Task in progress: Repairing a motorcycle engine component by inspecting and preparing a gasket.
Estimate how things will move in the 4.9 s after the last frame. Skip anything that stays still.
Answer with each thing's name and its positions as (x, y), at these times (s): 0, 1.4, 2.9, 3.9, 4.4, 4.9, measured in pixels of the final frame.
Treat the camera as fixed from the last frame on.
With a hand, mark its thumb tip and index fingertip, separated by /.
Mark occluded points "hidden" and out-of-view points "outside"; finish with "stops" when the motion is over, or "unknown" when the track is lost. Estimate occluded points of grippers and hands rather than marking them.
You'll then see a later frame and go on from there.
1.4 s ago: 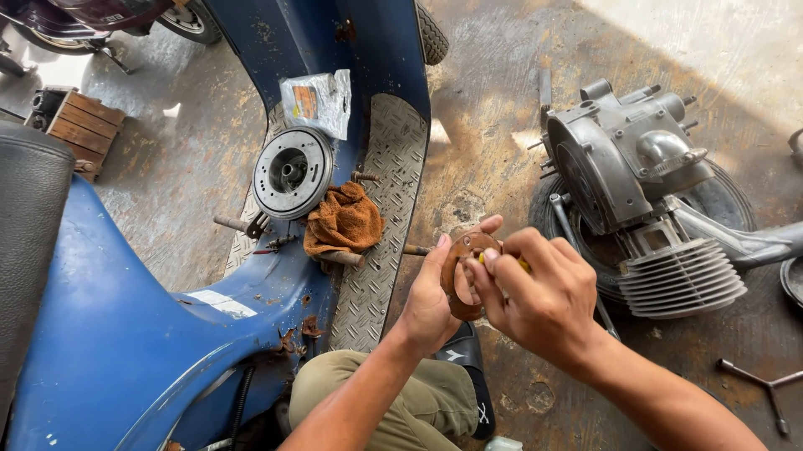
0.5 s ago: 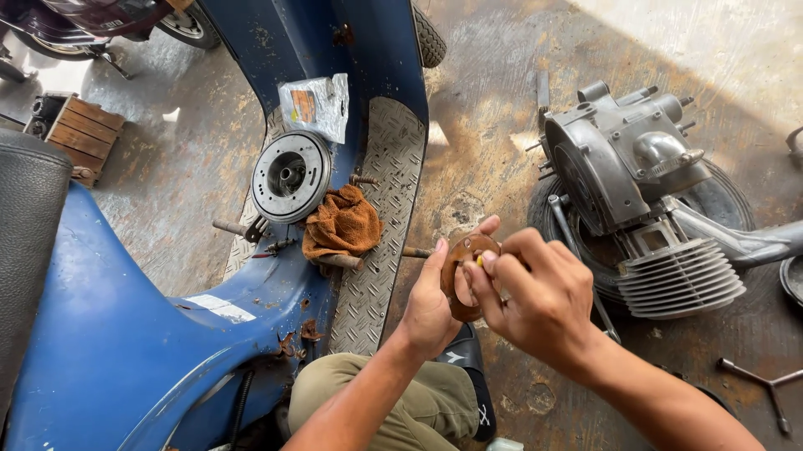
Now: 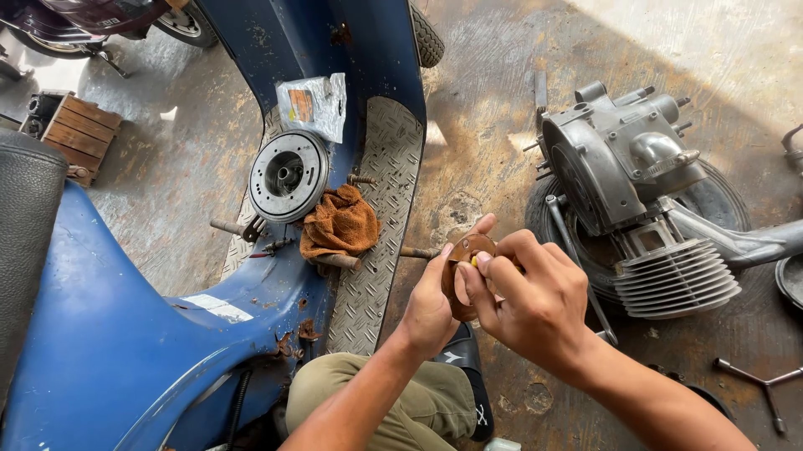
yellow utility knife: (487, 263) (502, 258) (503, 262) (496, 284) (501, 271) (496, 268)
right hand: (474, 258)/(487, 270) (474, 252)/(488, 255) (473, 257)/(487, 257) (466, 280)/(479, 281) (471, 265)/(486, 272) (477, 258)/(489, 276)

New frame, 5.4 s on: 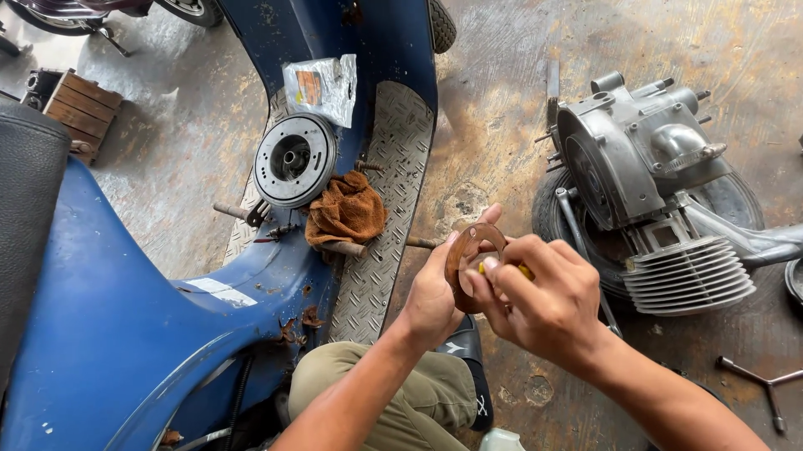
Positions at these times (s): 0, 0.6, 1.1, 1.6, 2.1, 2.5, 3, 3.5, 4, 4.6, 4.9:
brown ring gasket: (477, 268) (494, 276) (501, 281) (514, 264) (515, 269) (510, 275) (509, 275) (513, 268) (515, 250) (510, 265) (508, 265)
yellow utility knife: (507, 269) (561, 226) (568, 264) (577, 250) (577, 253) (572, 258) (570, 258) (576, 256) (580, 249) (549, 238) (537, 231)
left hand: (450, 235)/(488, 203) (451, 223)/(522, 213) (432, 231)/(499, 220) (504, 270)/(518, 243) (450, 221)/(491, 228) (486, 237)/(505, 251) (493, 239)/(500, 249) (445, 217)/(491, 248) (449, 227)/(506, 238) (502, 265)/(512, 231) (503, 267)/(525, 258)
right hand: (487, 264)/(495, 276) (537, 230)/(532, 215) (526, 256)/(532, 250) (536, 235)/(534, 235) (535, 233)/(537, 240) (525, 243)/(530, 249) (525, 241)/(529, 249) (533, 233)/(535, 240) (545, 214)/(543, 222) (516, 235)/(534, 221) (518, 228)/(534, 230)

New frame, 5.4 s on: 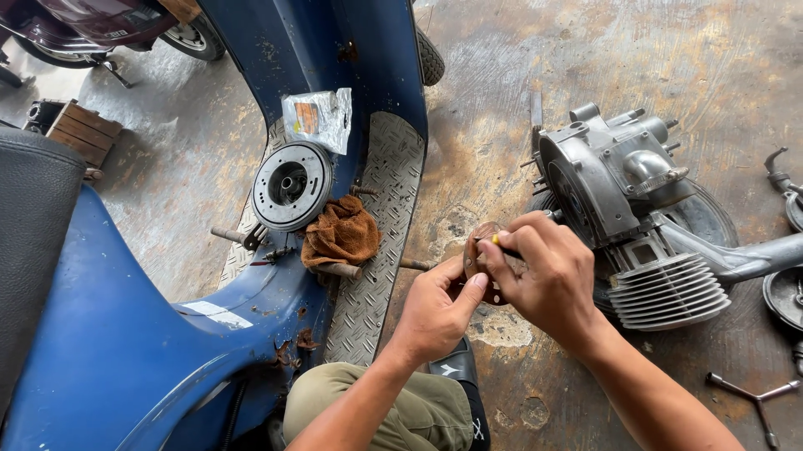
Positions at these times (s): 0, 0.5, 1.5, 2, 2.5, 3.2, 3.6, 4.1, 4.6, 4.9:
brown ring gasket: (489, 264) (481, 272) stops
left hand: (490, 281)/(504, 272) (472, 274)/(493, 273) (479, 278)/(501, 279) (479, 281)/(504, 279) (478, 281)/(502, 276) (477, 284)/(500, 269) (478, 281)/(500, 289) (474, 280)/(494, 296) (478, 279)/(499, 262) (481, 281)/(499, 262)
right hand: (489, 238)/(504, 242) (494, 236)/(508, 247) (496, 248)/(502, 262) (495, 252)/(502, 268) (493, 254)/(501, 272) (494, 252)/(501, 269) (497, 245)/(502, 260) (499, 248)/(503, 263) (501, 247)/(508, 263) (496, 253)/(506, 269)

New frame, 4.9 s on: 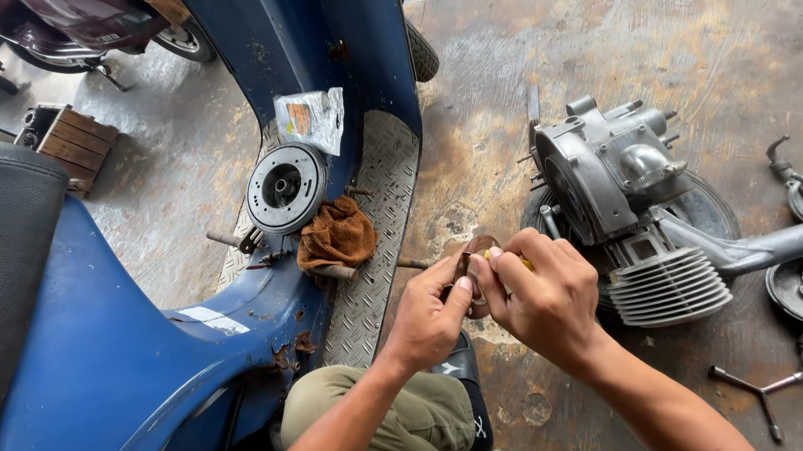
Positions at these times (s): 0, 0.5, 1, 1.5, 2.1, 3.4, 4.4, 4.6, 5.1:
yellow utility knife: (508, 258) (507, 258) (508, 255) (509, 255) (506, 241) (512, 251) stops
left hand: (475, 281)/(493, 261) (469, 279)/(486, 249) (472, 280)/(490, 252) (474, 281)/(490, 251) (470, 281)/(491, 269) (465, 287)/(487, 259) (466, 286)/(485, 256) (466, 284)/(485, 255) (468, 285)/(489, 289)
right hand: (490, 252)/(500, 269) (487, 254)/(497, 270) (489, 254)/(497, 266) (487, 253)/(498, 267) (492, 237)/(507, 249) (491, 248)/(502, 262) stops

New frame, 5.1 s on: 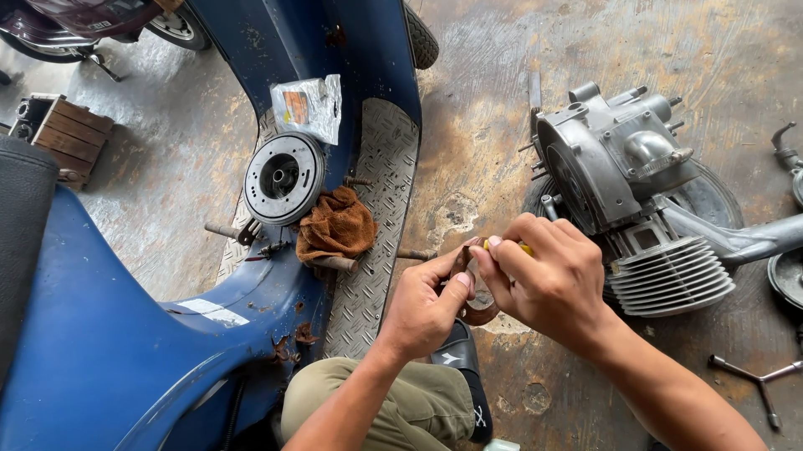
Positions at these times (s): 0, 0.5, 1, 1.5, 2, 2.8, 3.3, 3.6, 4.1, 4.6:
left hand: (468, 278)/(489, 282) (467, 276)/(488, 279) (471, 273)/(491, 259) (468, 276)/(490, 256) (469, 274)/(488, 250) stops

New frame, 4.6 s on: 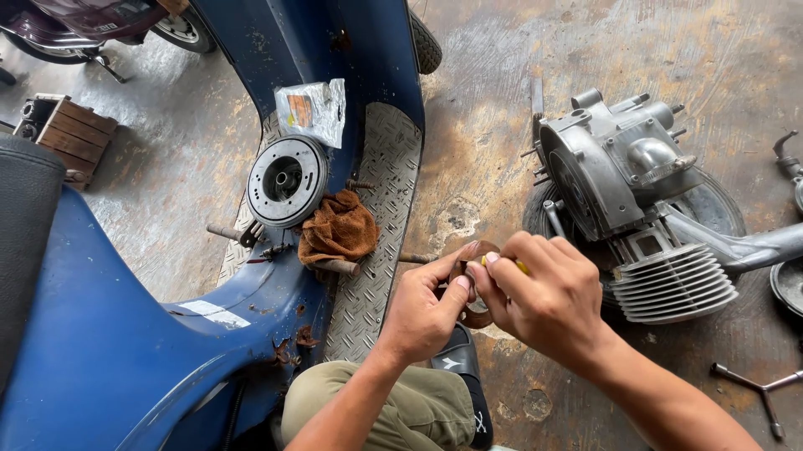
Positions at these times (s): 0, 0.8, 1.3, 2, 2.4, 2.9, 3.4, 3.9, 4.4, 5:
brown ring gasket: (476, 284) (476, 282) (475, 280) (476, 278) (481, 275) (482, 263) stops
yellow utility knife: (506, 263) (512, 254) (513, 254) (508, 252) (506, 256) (507, 249) (509, 244) (509, 245) (508, 245) (504, 251)
right hand: (486, 257)/(498, 275) (492, 249)/(501, 264) (494, 251)/(504, 268) (498, 247)/(507, 261) (485, 253)/(505, 265) (490, 245)/(506, 258) (491, 237)/(512, 259) (490, 237)/(515, 264) (487, 239)/(511, 263) (484, 244)/(507, 265)

